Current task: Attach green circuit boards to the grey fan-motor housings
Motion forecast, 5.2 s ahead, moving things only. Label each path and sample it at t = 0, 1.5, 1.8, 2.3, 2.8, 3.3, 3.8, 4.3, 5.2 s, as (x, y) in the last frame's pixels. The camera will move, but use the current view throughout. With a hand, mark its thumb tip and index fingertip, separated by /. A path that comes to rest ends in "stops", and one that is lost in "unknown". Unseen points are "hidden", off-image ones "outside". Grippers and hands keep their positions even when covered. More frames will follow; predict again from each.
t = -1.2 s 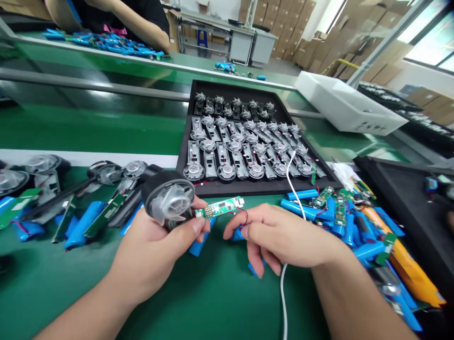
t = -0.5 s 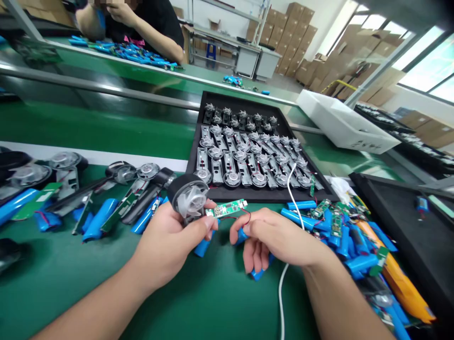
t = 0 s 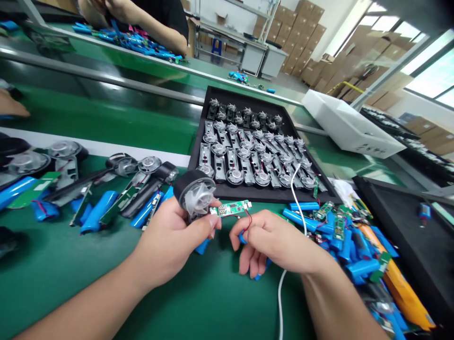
grey fan-motor housing with black rim: hidden hidden (198, 212) (199, 212) (193, 211) (194, 213) (199, 203) hidden (135, 66)
green circuit board wired to blue battery: (231, 209) (241, 219) (244, 223) (244, 227) (246, 228) (245, 234) (244, 237) (243, 230) (147, 119)
left hand: (220, 217)/(217, 210) (229, 232)/(234, 216) (239, 238)/(236, 221) (235, 241)/(235, 225) (238, 241)/(233, 224) (249, 246)/(232, 230) (239, 238)/(237, 226) (229, 230)/(224, 214) (158, 110)/(155, 112)
right hand: (245, 244)/(236, 252) (227, 238)/(221, 266) (228, 249)/(215, 259) (230, 249)/(236, 255) (231, 243)/(234, 289) (226, 246)/(229, 277) (227, 250)/(229, 271) (211, 249)/(218, 228) (223, 227)/(211, 217)

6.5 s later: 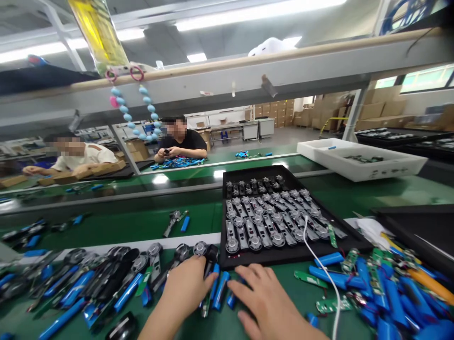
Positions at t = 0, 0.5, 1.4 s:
grey fan-motor housing with black rim: (211, 256) (213, 259) (226, 256)
green circuit board wired to blue battery: (207, 300) (216, 296) (256, 282)
left hand: (208, 271)/(204, 274) (215, 263)/(215, 266) (240, 263)/(236, 277)
right hand: (239, 313)/(228, 286) (234, 322)/(227, 281) (251, 279)/(244, 301)

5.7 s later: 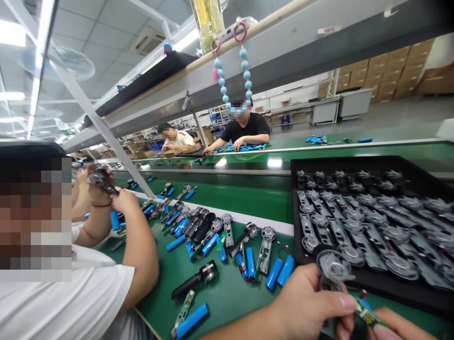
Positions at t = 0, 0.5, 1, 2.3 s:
grey fan-motor housing with black rim: (333, 274) (334, 273) (326, 262) (329, 266)
left hand: (365, 312)/(346, 302) (363, 311)/(346, 306) (354, 288)/(340, 290) (354, 284)/(339, 293)

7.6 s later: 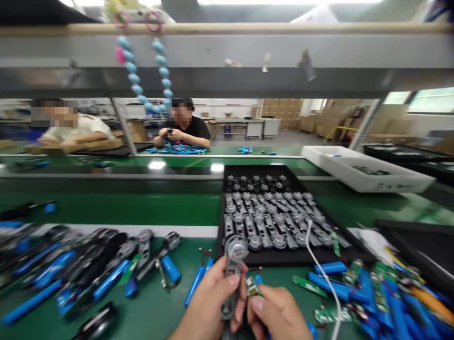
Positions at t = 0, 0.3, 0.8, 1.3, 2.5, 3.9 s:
grey fan-motor housing with black rim: (236, 255) (237, 250) (237, 250) (236, 254) (234, 253) (224, 255)
green circuit board wired to blue battery: hidden (253, 284) (252, 282) (252, 287) (260, 297) (256, 279)
left hand: (243, 269)/(246, 271) (243, 265)/(247, 269) (242, 262)/(245, 271) (246, 267)/(247, 281) (241, 273)/(248, 260) (247, 264)/(238, 276)

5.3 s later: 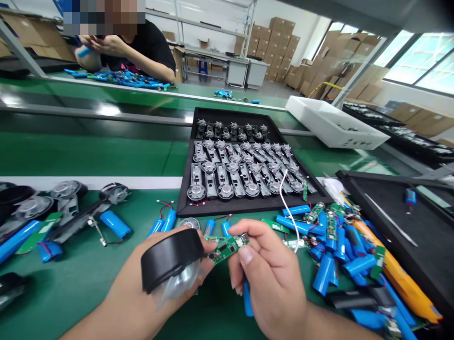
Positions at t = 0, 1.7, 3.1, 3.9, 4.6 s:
grey fan-motor housing with black rim: (174, 267) (202, 227) (206, 225) (178, 214) (172, 223)
green circuit board wired to blue battery: (228, 247) (245, 238) (241, 240) (224, 235) (221, 239)
left hand: (209, 270)/(204, 249) (214, 283)/(220, 242) (216, 276)/(223, 239) (197, 238)/(202, 221) (199, 231)/(194, 241)
right hand: (239, 241)/(228, 235) (237, 231)/(240, 239) (236, 229)/(238, 240) (225, 228)/(224, 249) (225, 232)/(224, 257)

